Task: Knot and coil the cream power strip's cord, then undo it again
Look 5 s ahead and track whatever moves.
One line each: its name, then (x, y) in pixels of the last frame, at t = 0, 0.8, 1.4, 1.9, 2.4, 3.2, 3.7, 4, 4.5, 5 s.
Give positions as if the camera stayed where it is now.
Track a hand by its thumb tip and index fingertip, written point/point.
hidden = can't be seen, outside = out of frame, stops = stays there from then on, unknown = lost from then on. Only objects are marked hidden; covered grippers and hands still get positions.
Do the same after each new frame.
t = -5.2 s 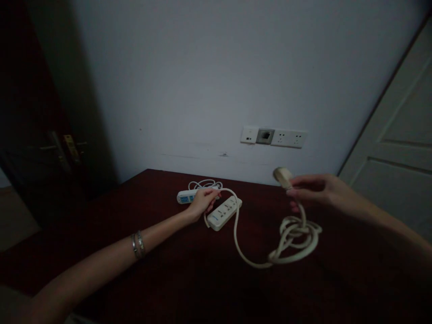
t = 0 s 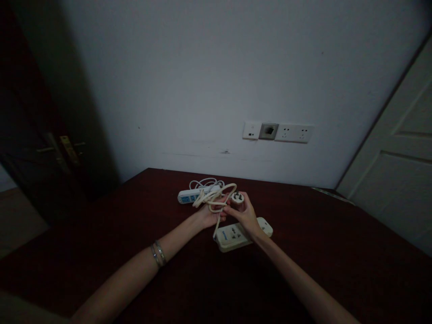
cream power strip with cord: (243, 235) (245, 234) (248, 235) (250, 237) (252, 237) (251, 236) (251, 238) (251, 238) (254, 240) (258, 241)
left hand: (227, 198)/(228, 203) (226, 204)/(233, 214) (230, 200)/(231, 206) (226, 197)/(228, 200) (229, 202)/(232, 197) (232, 206)/(228, 197) (232, 202)/(224, 202) (232, 202)/(224, 204) (233, 206)/(226, 207) (232, 202)/(227, 202)
right hand: (226, 210)/(234, 197) (235, 201)/(242, 202) (241, 207)/(237, 194) (233, 203)/(226, 195) (237, 201)/(235, 194) (237, 203)/(246, 190) (235, 201)/(242, 197) stops

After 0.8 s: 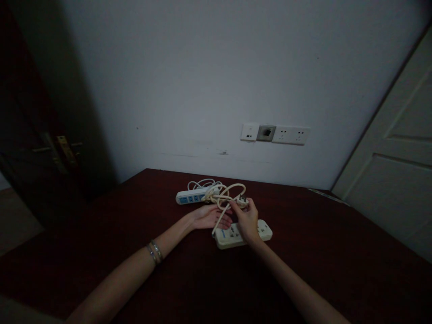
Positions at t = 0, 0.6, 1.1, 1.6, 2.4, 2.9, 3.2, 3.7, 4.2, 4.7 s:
cream power strip with cord: (242, 235) (245, 235) (247, 237) (249, 238) (248, 237) (248, 238) (248, 239) (251, 240) (254, 242) (255, 243)
left hand: (224, 205)/(231, 214) (227, 201)/(229, 207) (224, 198)/(226, 201) (226, 203)/(229, 198) (230, 207)/(226, 198) (230, 203)/(222, 203) (230, 203)/(222, 205) (231, 206)/(224, 208) (229, 203)/(225, 203) (229, 199)/(223, 196)
right hand: (233, 202)/(239, 203) (238, 208)/(234, 195) (231, 204)/(224, 196) (235, 202)/(233, 195) (234, 204)/(243, 191) (233, 202)/(240, 198) (232, 202)/(240, 198) (231, 201)/(239, 199) (232, 200)/(239, 196) (228, 201)/(232, 187)

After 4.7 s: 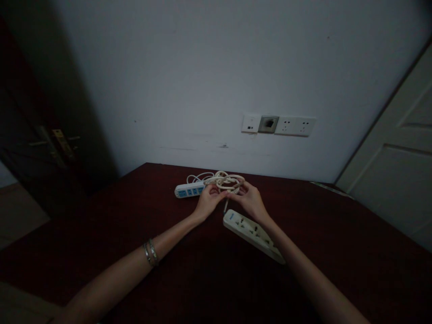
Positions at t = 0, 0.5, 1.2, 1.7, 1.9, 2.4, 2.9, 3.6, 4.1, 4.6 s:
cream power strip with cord: (254, 236) (254, 236) (254, 235) (253, 234) (253, 239) (257, 238) (257, 235) (254, 234) (246, 231) (244, 234)
left hand: (228, 192)/(222, 189) (228, 193)/(226, 184) (225, 196)/(223, 188) (228, 210)/(234, 201) (225, 201)/(230, 200) (231, 197)/(234, 193) (230, 202)/(228, 194) (235, 209)/(229, 205) (226, 206)/(222, 207) (227, 200)/(223, 198)
right hand: (227, 194)/(231, 180) (230, 194)/(232, 182) (229, 192)/(233, 187) (232, 194)/(237, 192) (233, 195)/(240, 197) (235, 196)/(240, 197) (236, 198)/(231, 193) (242, 213)/(233, 200) (255, 205)/(248, 195) (251, 205)/(244, 198)

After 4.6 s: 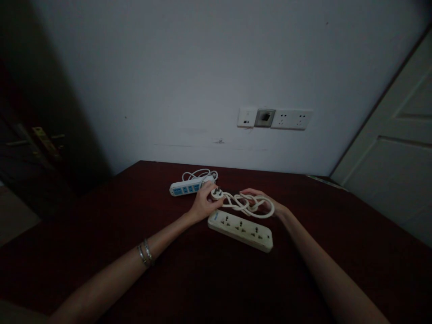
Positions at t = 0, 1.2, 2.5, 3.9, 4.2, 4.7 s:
cream power strip with cord: (240, 230) (238, 228) (241, 230) (233, 188) (230, 186) (228, 186)
left hand: (223, 197)/(219, 195) (228, 201)/(224, 193) (218, 237)/(238, 218) (221, 194)/(223, 182) (221, 199)/(219, 181) (218, 201)/(215, 184)
right hand: (248, 201)/(241, 194) (234, 220)/(225, 200) (263, 251)/(263, 217) (251, 164)/(253, 169) (246, 168)/(248, 165) (245, 177)/(249, 171)

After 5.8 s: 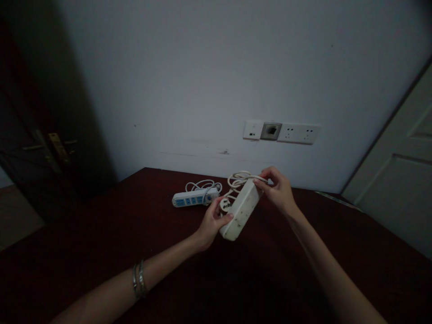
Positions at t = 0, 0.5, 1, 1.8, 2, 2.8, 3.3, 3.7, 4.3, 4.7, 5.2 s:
cream power strip with cord: (240, 210) (241, 198) (241, 199) (240, 193) (239, 196) (235, 197) (233, 192) (231, 190) (236, 197) (239, 195) (250, 194)
left hand: (234, 214)/(228, 200) (228, 204)/(225, 192) (229, 206)/(225, 191) (228, 212)/(224, 197) (228, 213)/(224, 198) (227, 212)/(226, 200) (226, 211)/(222, 199) (223, 207)/(221, 197) (220, 210)/(229, 209) (207, 197)/(214, 188) (163, 184)/(167, 180)
right hand: (255, 180)/(261, 181) (262, 181)/(262, 172) (259, 177)/(269, 176) (256, 186)/(266, 179) (255, 187)/(265, 183) (258, 174)/(245, 174) (249, 177)/(234, 171) (250, 180)/(242, 179) (250, 194)/(250, 200) (259, 194)/(258, 198) (266, 198)/(267, 200)

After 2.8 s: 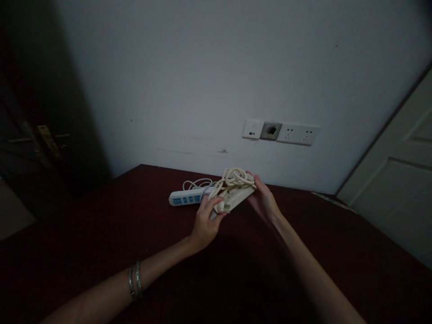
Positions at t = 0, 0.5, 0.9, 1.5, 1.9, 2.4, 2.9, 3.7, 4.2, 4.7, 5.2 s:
cream power strip with cord: (234, 196) (231, 191) (229, 190) (234, 197) (237, 194) (248, 193) (242, 196) stops
left hand: (225, 212)/(224, 200) (225, 211)/(221, 198) (222, 207)/(219, 196) (218, 209)/(227, 209) (205, 196)/(212, 187) (160, 182)/(164, 177) (157, 189)/(161, 185) (159, 190)/(164, 187) (168, 191)/(170, 188) stops
right hand: (257, 174)/(244, 173) (248, 177)/(233, 170) (249, 180)/(240, 179) (249, 194)/(248, 200) (258, 194)/(256, 198) (264, 198)/(265, 200) (256, 199)/(259, 202) (256, 205)/(260, 202) (274, 202)/(273, 201) (275, 210)/(276, 206) (275, 210)/(277, 206)

